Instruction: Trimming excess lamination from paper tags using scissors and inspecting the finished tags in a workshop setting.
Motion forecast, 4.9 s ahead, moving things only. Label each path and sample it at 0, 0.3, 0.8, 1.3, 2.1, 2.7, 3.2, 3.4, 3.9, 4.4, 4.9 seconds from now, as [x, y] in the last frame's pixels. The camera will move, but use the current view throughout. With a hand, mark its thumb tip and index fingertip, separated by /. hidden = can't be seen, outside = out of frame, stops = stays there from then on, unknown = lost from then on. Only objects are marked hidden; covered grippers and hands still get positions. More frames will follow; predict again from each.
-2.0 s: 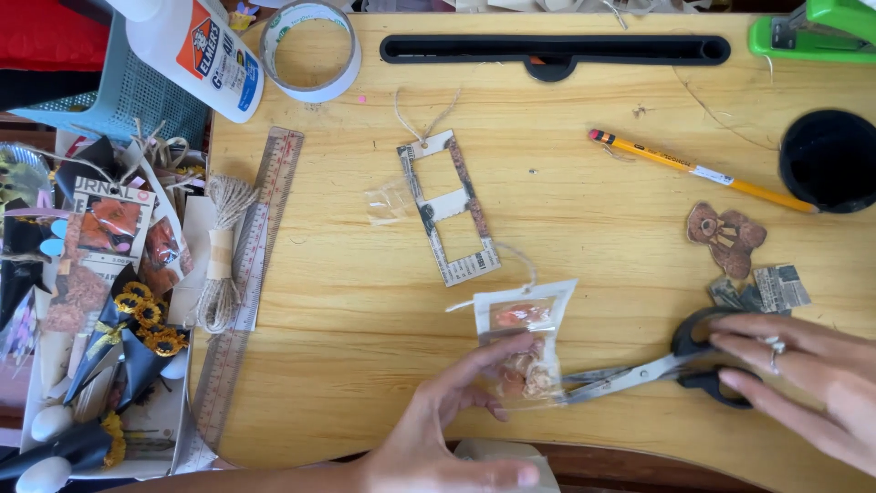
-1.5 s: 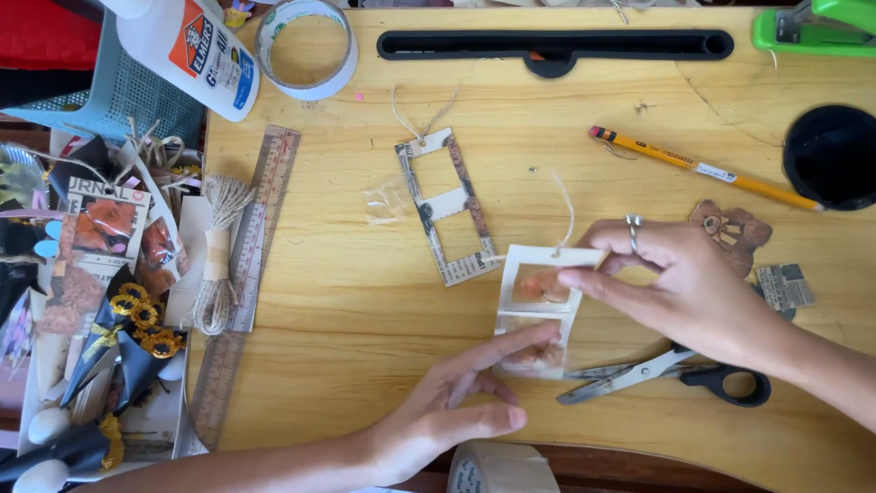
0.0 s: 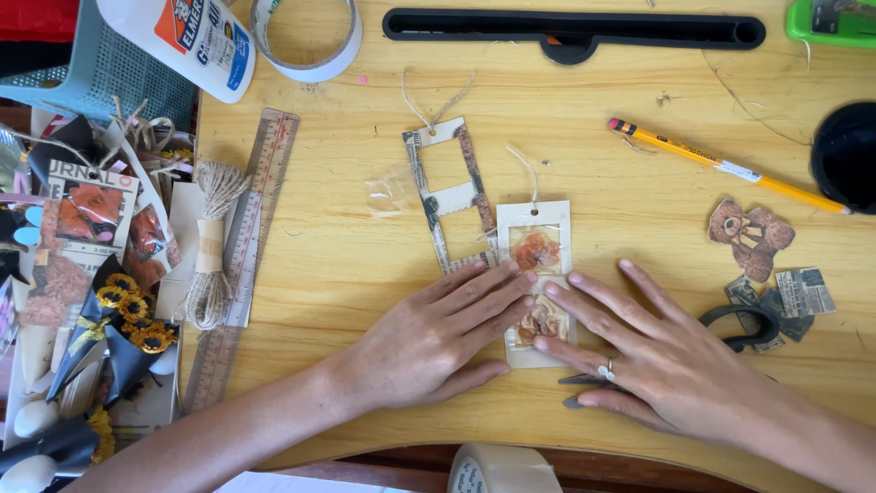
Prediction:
cream two-window tag with pressed flowers: [537, 283] [538, 283] [536, 283] [538, 285] [536, 290] [550, 295] [565, 296] [566, 268] [583, 311] [574, 238] [585, 233]
left hand: [514, 364]/[532, 302] [514, 366]/[532, 303] [512, 366]/[535, 303] [514, 368]/[532, 303] [507, 421]/[521, 350] [512, 392]/[513, 349] [535, 385]/[554, 349] [521, 393]/[545, 325] [564, 304]/[586, 289] [536, 250]/[565, 233] [545, 269]/[558, 265]
right hand: [572, 401]/[532, 338] [575, 409]/[534, 345] [556, 393]/[523, 330] [553, 412]/[513, 344] [574, 426]/[543, 344] [680, 388]/[653, 368] [584, 249]/[579, 206] [612, 216]/[606, 206] [666, 217]/[614, 192] [612, 251]/[599, 243] [624, 239]/[606, 228]

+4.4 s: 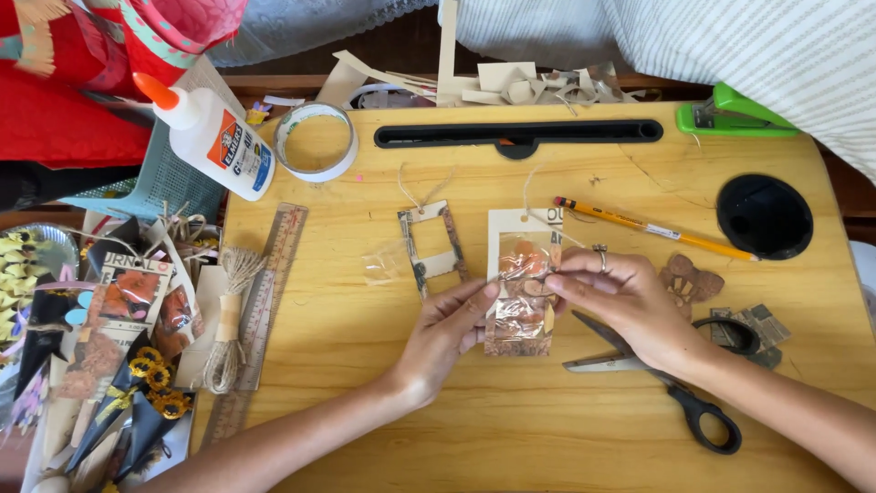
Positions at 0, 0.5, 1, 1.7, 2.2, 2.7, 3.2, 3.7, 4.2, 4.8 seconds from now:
cream two-window tag with pressed flowers: [523, 282] [531, 278] [522, 314] [531, 344] [531, 337] [528, 353] [532, 351] [521, 301] [530, 286] [525, 260]
left hand: [494, 293]/[518, 280] [504, 309]/[515, 305] [510, 313]/[509, 322] [521, 337]/[504, 361] [519, 331]/[523, 340] [524, 334]/[536, 319] [527, 332]/[536, 332] [489, 290]/[502, 310] [501, 299]/[517, 291] [496, 293]/[506, 280]
right hand: [554, 291]/[544, 286] [561, 281]/[548, 274] [548, 325]/[531, 305] [540, 347]/[534, 329] [545, 316]/[531, 320] [547, 327]/[538, 313] [546, 317]/[533, 309] [553, 296]/[539, 287] [563, 281]/[554, 272] [553, 290]/[545, 287]

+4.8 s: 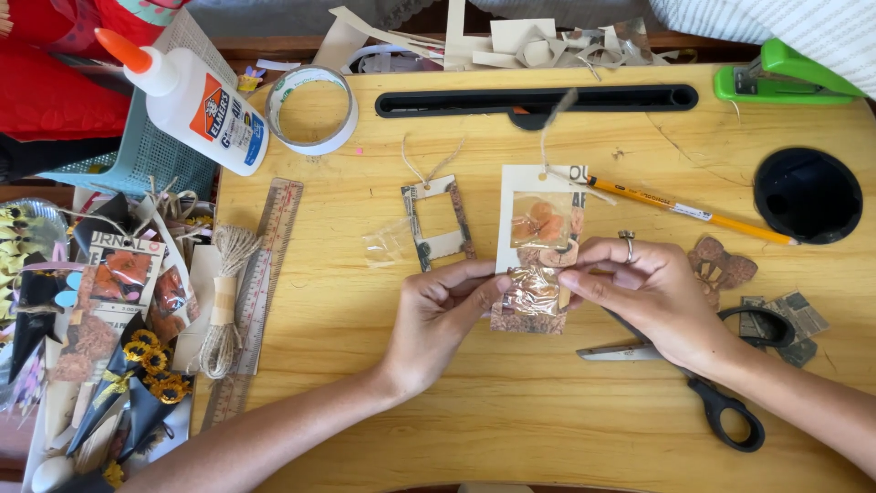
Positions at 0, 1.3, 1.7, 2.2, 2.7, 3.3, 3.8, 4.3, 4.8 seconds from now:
cream two-window tag with pressed flowers: [538, 251] [527, 295] [529, 339] [510, 361] [502, 398] [513, 402] [516, 406] [521, 412] [533, 316]
left hand: [505, 288]/[515, 273] [510, 296]/[520, 294] [527, 319]/[536, 295] [525, 317]/[527, 282] [544, 350]/[549, 353] [535, 333]/[551, 325] [542, 347]/[555, 345] [554, 358]/[563, 358] [523, 319]/[527, 272]
right hand: [568, 284]/[559, 280] [559, 315]/[548, 291] [568, 308]/[560, 309] [558, 315]/[558, 315] [567, 311]/[567, 298] [556, 327]/[531, 299] [557, 339]/[525, 321] [551, 331]/[543, 332] [584, 325]/[581, 310]

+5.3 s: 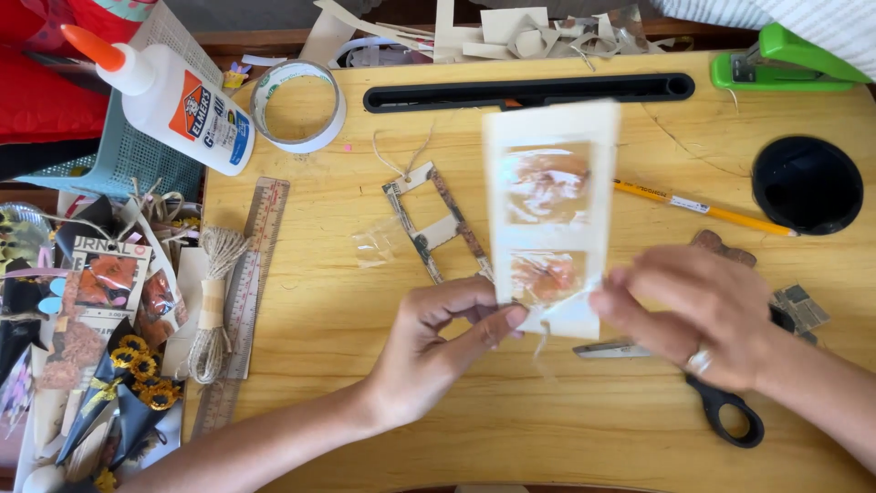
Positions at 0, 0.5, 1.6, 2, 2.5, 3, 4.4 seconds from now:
cream two-window tag with pressed flowers: [550, 226] [579, 251] [564, 213] [557, 250] [557, 233] [510, 256] [553, 257]
left hand: [520, 316]/[520, 337] [523, 322]/[517, 335] [477, 283]/[501, 323] [515, 303]/[504, 323] [512, 307]/[519, 325] [497, 286]/[488, 309] [498, 299]/[514, 305]
right hand: [597, 298]/[612, 296] [558, 329]/[546, 316] [596, 283]/[574, 287] [586, 320]/[567, 302] [573, 311]/[557, 302] [559, 327]/[562, 340] [578, 276]/[588, 300]

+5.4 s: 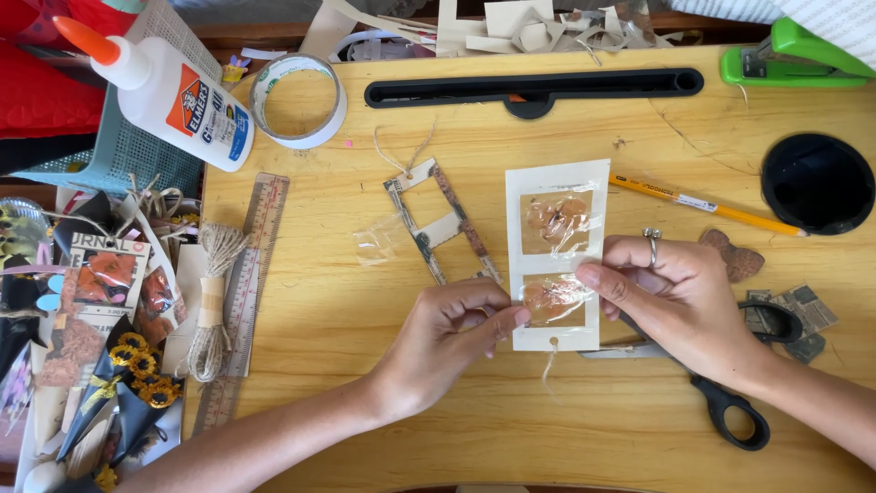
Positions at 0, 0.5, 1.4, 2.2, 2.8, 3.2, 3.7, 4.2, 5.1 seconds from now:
cream two-window tag with pressed flowers: [556, 257] [570, 244] [573, 258] [544, 292] [559, 313] [556, 338] [554, 351] [537, 213] [553, 296]
left hand: [525, 315]/[514, 339] [527, 320]/[520, 332] [530, 319]/[534, 327] [517, 308]/[511, 322] [537, 333]/[532, 335] [514, 300]/[506, 310] [520, 308]/[509, 320] [457, 251]/[468, 256] [515, 308]/[516, 301]
right hand: [584, 274]/[596, 301] [593, 263]/[598, 289] [595, 278]/[593, 285] [572, 300]/[585, 325] [605, 271]/[597, 275] [587, 291]/[584, 301] [579, 297]/[582, 306] [602, 239]/[597, 227] [623, 237]/[585, 233]

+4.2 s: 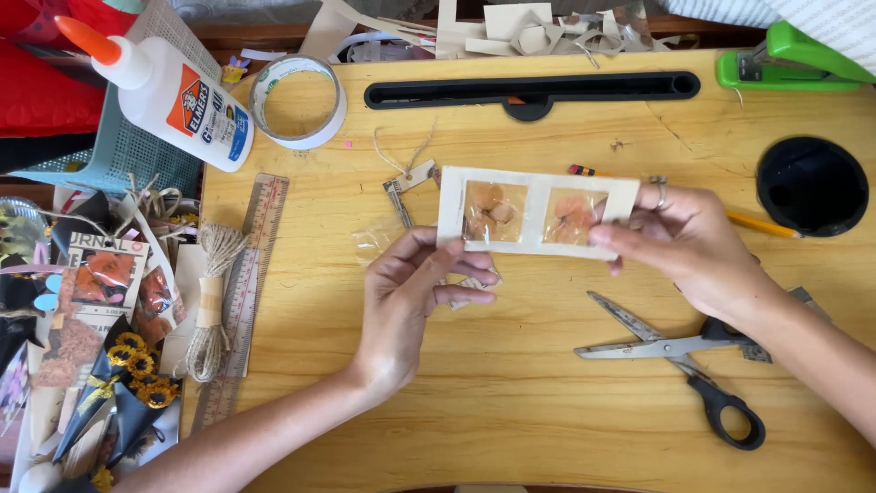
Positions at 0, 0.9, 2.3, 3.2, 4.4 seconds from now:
cream two-window tag with pressed flowers: [537, 214] [552, 295] [553, 299] [549, 300] [538, 311]
left hand: [457, 251]/[468, 256] [515, 307]/[516, 300] [519, 305]/[518, 310] [516, 302]/[518, 303] [496, 288]/[499, 288]
right hand: [601, 240]/[596, 228] [622, 237]/[584, 233] [592, 272]/[581, 286] [590, 265]/[577, 280] [580, 282]/[576, 289]

